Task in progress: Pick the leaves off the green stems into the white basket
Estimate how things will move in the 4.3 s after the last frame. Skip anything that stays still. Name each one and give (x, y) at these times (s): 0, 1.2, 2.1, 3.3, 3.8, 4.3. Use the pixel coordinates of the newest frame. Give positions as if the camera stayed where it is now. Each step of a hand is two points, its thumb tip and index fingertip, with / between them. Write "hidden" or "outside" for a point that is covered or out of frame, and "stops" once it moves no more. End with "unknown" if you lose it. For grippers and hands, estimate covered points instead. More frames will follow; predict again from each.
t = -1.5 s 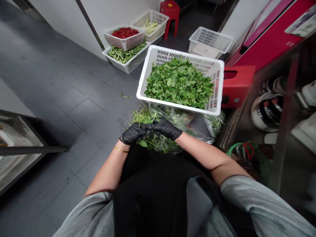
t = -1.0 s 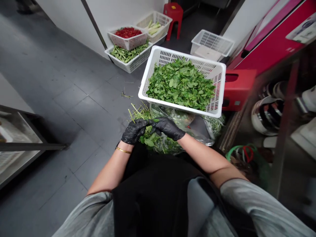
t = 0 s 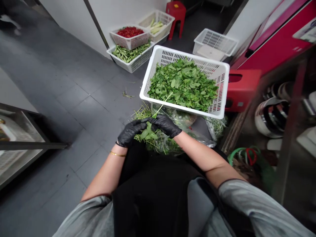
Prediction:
small bunch of leafy green stems: (148, 130) (149, 136) (156, 123) hidden hidden hidden
clear plastic bag of greens: (169, 144) (169, 144) (169, 144) (179, 138) (178, 141) (175, 139)
left hand: (149, 123)/(147, 121) (156, 135)/(153, 134) (150, 120)/(149, 120) (162, 126)/(158, 128) (165, 134)/(163, 133) (160, 141)/(157, 142)
right hand: (147, 119)/(151, 124) (151, 132)/(152, 131) (161, 118)/(165, 123) (191, 124)/(191, 125) (184, 162)/(184, 163) (183, 144)/(182, 142)

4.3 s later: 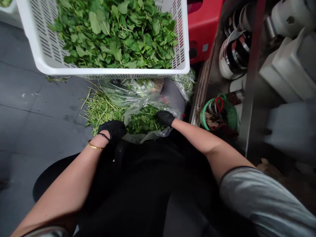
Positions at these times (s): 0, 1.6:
clear plastic bag of greens: (147, 120) (154, 120)
left hand: (124, 133)/(122, 136) (135, 145)/(139, 141)
right hand: (155, 122)/(154, 120) (161, 136)/(157, 136)

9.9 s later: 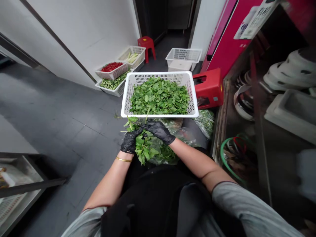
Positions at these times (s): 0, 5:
large bunch of leafy green stems: (142, 140) (110, 123)
left hand: (143, 130)/(142, 128) (115, 118)/(117, 118)

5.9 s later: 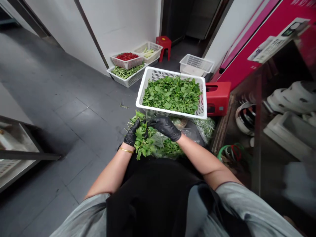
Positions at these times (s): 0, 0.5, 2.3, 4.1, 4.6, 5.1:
large bunch of leafy green stems: (142, 135) (145, 131) (140, 132) (126, 128) (132, 131) (136, 130)
left hand: (139, 119)/(148, 120) (143, 114)/(152, 116) (138, 121)/(141, 121) (125, 114)/(130, 113) (140, 125)/(140, 117) (142, 125)/(146, 124)
right hand: (150, 123)/(147, 122) (150, 114)/(150, 116) unknown

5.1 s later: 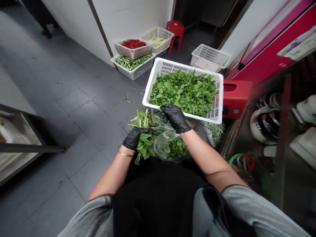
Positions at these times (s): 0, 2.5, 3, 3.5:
large bunch of leafy green stems: (143, 135) (145, 129) (146, 136) (146, 133)
left hand: (151, 130)/(154, 127) (147, 118)/(148, 118) (155, 131)/(153, 125) (149, 126)/(151, 124)

